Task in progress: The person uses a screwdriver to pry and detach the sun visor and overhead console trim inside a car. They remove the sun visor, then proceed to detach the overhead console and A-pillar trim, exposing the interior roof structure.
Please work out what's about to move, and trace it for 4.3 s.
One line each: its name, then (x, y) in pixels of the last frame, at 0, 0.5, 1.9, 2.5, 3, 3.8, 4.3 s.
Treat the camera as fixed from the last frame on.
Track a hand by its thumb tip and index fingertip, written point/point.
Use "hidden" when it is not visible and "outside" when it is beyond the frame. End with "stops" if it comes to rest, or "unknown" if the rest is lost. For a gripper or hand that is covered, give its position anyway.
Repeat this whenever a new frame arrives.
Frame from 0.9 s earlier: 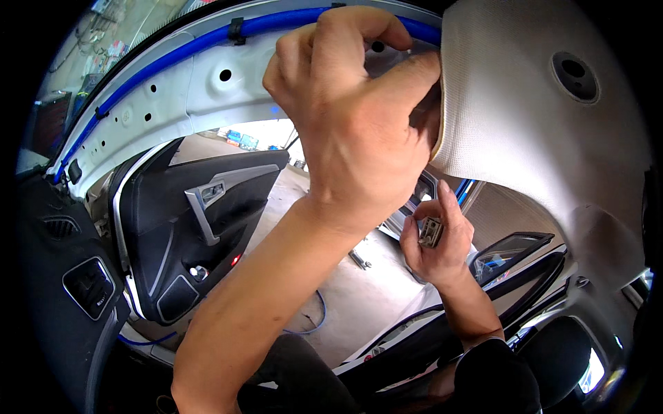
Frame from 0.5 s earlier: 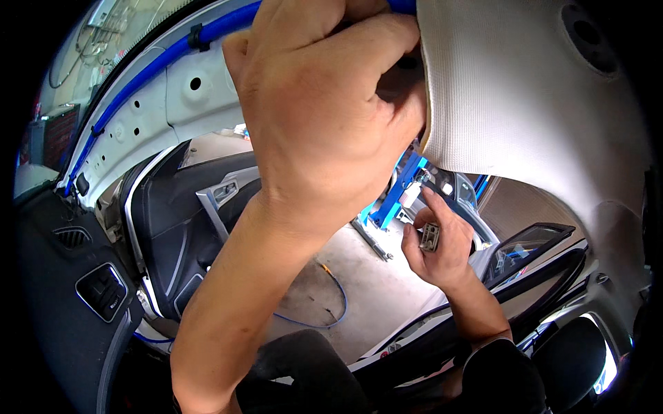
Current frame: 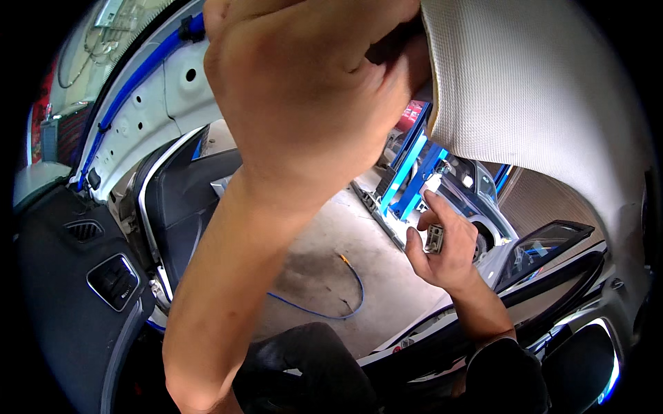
small beige plastic visor clip: (433, 239) (472, 248) (484, 254) (335, 333) (337, 333) (327, 334) (330, 335)
left hand: (433, 23)/(420, 15) (425, 41)/(416, 30) (389, 125)/(399, 89) (260, 324)/(259, 318) (268, 327)/(268, 323) (377, 57)/(381, 26) (442, 18)/outside
right hand: (414, 229)/(427, 193) (445, 228)/(498, 174) (465, 232)/(470, 208) (329, 335)/(326, 329) (332, 334)/(332, 329) (322, 336)/(322, 330) (323, 336)/(323, 330)

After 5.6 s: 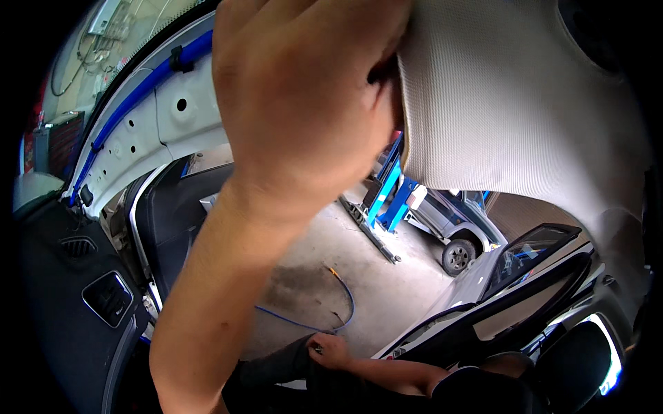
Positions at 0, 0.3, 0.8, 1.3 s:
small beige plastic visor clip: (317, 349) (313, 356) (301, 349) outside
left hand: (409, 25)/(377, 47) (391, 28)/(374, 31) (228, 329)/(218, 313) outside
right hand: (311, 350)/(311, 345) (305, 356)/(305, 350) (298, 358)/(292, 343) outside

